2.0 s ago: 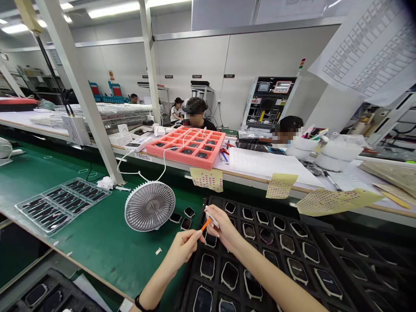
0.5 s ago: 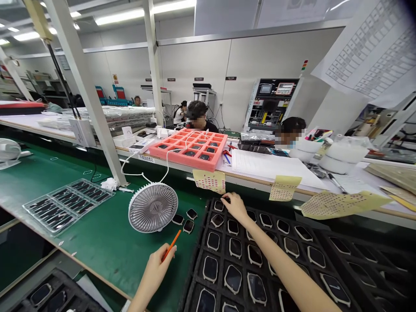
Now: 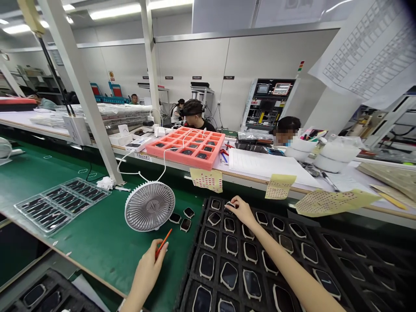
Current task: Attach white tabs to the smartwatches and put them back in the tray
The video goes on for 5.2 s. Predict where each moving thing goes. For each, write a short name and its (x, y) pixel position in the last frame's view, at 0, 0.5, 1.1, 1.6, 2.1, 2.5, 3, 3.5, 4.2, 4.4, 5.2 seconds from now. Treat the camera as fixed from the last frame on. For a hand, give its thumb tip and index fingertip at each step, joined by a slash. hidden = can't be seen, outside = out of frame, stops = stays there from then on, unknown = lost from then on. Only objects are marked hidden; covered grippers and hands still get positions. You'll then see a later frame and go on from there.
orange stick tool: (164, 243) (211, 227) (210, 234) (203, 225) (178, 233) (171, 240) (166, 242) (216, 232) (223, 236) (222, 236) (171, 237)
silver smartwatch: (231, 205) (219, 223) (219, 229) (217, 229) (227, 215) (232, 208) stops
silver smartwatch: (248, 214) (248, 214) (248, 214) (248, 214) (247, 211) (246, 210) (245, 209) (228, 217) (230, 231) (229, 231) (245, 210)
left hand: (166, 245)/(165, 246) (205, 231)/(206, 247) (208, 235)/(206, 253) (203, 229)/(202, 246) (184, 234)/(177, 246) (175, 241)/(166, 254) (169, 243)/(168, 247) (213, 237)/(215, 246) (221, 240)/(222, 256) (218, 237)/(219, 253) (179, 237)/(173, 250)
right hand: (225, 204)/(232, 204) (213, 208)/(213, 214) (213, 214)/(215, 221) (211, 215)/(212, 221) unknown

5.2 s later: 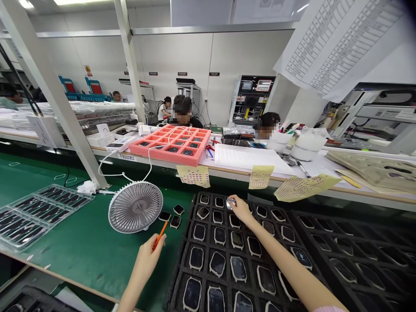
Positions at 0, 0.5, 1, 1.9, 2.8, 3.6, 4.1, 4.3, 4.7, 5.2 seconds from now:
orange stick tool: (160, 236) (155, 238) (194, 227) (215, 228) (188, 221) (161, 228) (158, 240) (159, 241) (165, 236) (173, 237)
silver smartwatch: (246, 207) (246, 207) (235, 206) (222, 219) (222, 210) (244, 200) (248, 208) stops
left hand: (167, 235)/(162, 249) (159, 238)/(157, 243) (191, 232)/(194, 236) (214, 230)/(212, 248) (197, 225)/(190, 243) (169, 229)/(162, 243) (163, 239)/(160, 251) (162, 241)/(160, 251) (171, 236)/(167, 244) (179, 238)/(178, 246)
right hand: (232, 201)/(229, 200) (243, 204)/(243, 199) (234, 199)/(234, 200) (217, 209)/(218, 215) (219, 206)/(219, 207) (240, 195)/(242, 196) (259, 206)/(259, 206) (260, 207)/(262, 209) (258, 208)/(260, 206) (258, 207)/(258, 202)

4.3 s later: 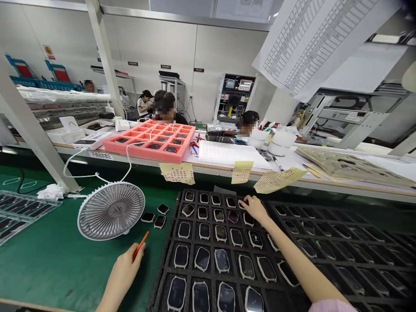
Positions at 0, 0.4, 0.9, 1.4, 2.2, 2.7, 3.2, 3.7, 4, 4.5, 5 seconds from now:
orange stick tool: (140, 245) (147, 239) (156, 240) (206, 230) (205, 233) (193, 233) (148, 235) (146, 240) (146, 239) (212, 229) (212, 229)
silver smartwatch: (243, 204) (243, 202) (242, 200) (213, 224) (208, 231) (204, 239) (246, 199) (245, 204) stops
silver smartwatch: (257, 207) (257, 207) (257, 207) (257, 207) (257, 207) (257, 207) (257, 204) (257, 202) (257, 201) (218, 223) (219, 222)
left hand: (144, 245)/(141, 257) (153, 239)/(150, 248) (162, 240)/(161, 248) (205, 233)/(204, 252) (203, 236)/(206, 254) (199, 229)/(196, 244) (156, 233)/(148, 248) (150, 240)/(146, 254) (148, 240)/(145, 251) (211, 230)/(210, 247) (210, 231)/(208, 248)
right hand: (241, 201)/(243, 203) (240, 202)/(242, 200) (240, 201)/(239, 196) (212, 210)/(212, 212) (206, 214)/(206, 219) (201, 221)/(198, 219) (243, 191)/(247, 194) (253, 201)/(257, 204) (250, 201)/(255, 201) (211, 210)/(209, 215) (212, 210)/(215, 219)

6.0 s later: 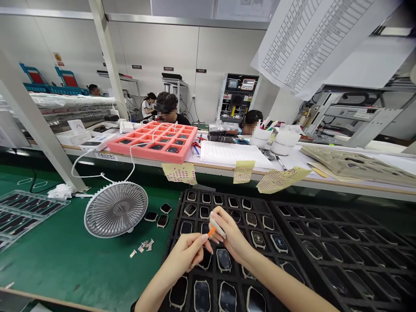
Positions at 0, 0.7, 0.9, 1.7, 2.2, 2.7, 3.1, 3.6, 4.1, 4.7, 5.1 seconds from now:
orange stick tool: (211, 232) (212, 236) (212, 237) (203, 225) (153, 237) (149, 235) (182, 238) (219, 237) stops
silver smartwatch: (218, 227) (218, 233) (217, 233) (215, 232) (260, 201) (261, 206) stops
silver smartwatch: (268, 222) (268, 222) (268, 222) (268, 222) (268, 222) (268, 222) (257, 213) (226, 230) (226, 234) stops
left hand: (211, 232)/(212, 252) (209, 238)/(210, 259) (209, 239)/(210, 260) (210, 230)/(203, 242) (161, 237)/(150, 250) (155, 236)/(151, 242) (188, 237)/(187, 235) (216, 239)/(219, 254) (217, 238)/(219, 257) stops
right hand: (207, 218)/(211, 225) (211, 216)/(215, 228) (212, 216)/(216, 225) (209, 220)/(208, 221) (256, 196)/(257, 197) (263, 217)/(271, 219) (252, 212)/(253, 207) (225, 220)/(226, 221) (224, 221)/(220, 221) stops

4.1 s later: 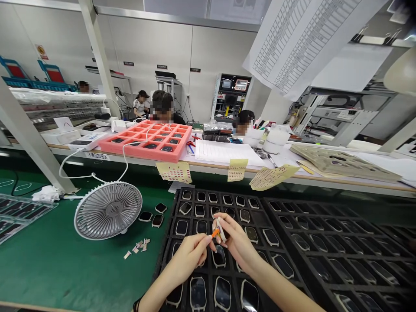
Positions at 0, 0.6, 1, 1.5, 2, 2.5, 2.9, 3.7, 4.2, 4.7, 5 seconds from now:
orange stick tool: (215, 233) (214, 235) (215, 236) (218, 235) (209, 229) (163, 225) (143, 235) (203, 238) (207, 235) (209, 236) (197, 235)
silver smartwatch: (221, 231) (222, 233) (222, 231) (223, 232) (222, 232) (258, 208) (258, 211) (260, 218) stops
silver smartwatch: (244, 216) (244, 216) (244, 216) (244, 216) (244, 216) (244, 216) (245, 214) (228, 220) (214, 232) (215, 232) (209, 237)
left hand: (212, 236)/(214, 253) (211, 236)/(214, 255) (212, 237)/(215, 256) (215, 236)/(217, 256) (215, 231)/(211, 249) (172, 228)/(166, 241) (151, 235)/(147, 242) (199, 239)/(203, 252) (207, 237)/(206, 254) (208, 238)/(209, 254) (209, 235)/(203, 249)
right hand: (219, 219)/(215, 219) (219, 218)/(215, 215) (220, 218)/(217, 216) (220, 218)/(213, 212) (219, 219)/(217, 213) (251, 202)/(252, 202) (246, 212)/(248, 212) (226, 210)/(223, 211) (208, 218)/(209, 224) (209, 219)/(212, 228) (205, 226)/(204, 228)

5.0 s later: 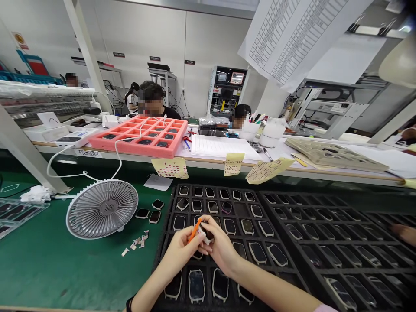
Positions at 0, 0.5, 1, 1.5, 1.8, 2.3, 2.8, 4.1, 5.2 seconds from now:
orange stick tool: (194, 231) (147, 234) (148, 234) (201, 227) (203, 224) (203, 227) (203, 226) (155, 232) (202, 231)
silver smartwatch: (205, 232) (243, 206) (242, 208) stops
purple smartwatch: (226, 207) (226, 207) (226, 207) (211, 219) (208, 221) (208, 224) (210, 225) hidden (228, 209)
silver smartwatch: (213, 207) (213, 207) (213, 207) hidden hidden hidden hidden (214, 205) (209, 226)
left hand: (205, 230)/(201, 243) (155, 232)/(145, 246) (155, 232)/(152, 240) (200, 228)/(201, 243) (202, 225)/(200, 242) (202, 227)/(203, 245) (202, 226)/(202, 243) (162, 229)/(151, 243) (202, 234)/(202, 252)
right hand: (202, 221)/(201, 223) (238, 201)/(240, 202) (222, 207)/(227, 206) (210, 206)/(207, 209) (204, 207)/(204, 213) (203, 210)/(203, 217) (204, 211)/(206, 221) (210, 206)/(211, 205) (202, 214)/(201, 220)

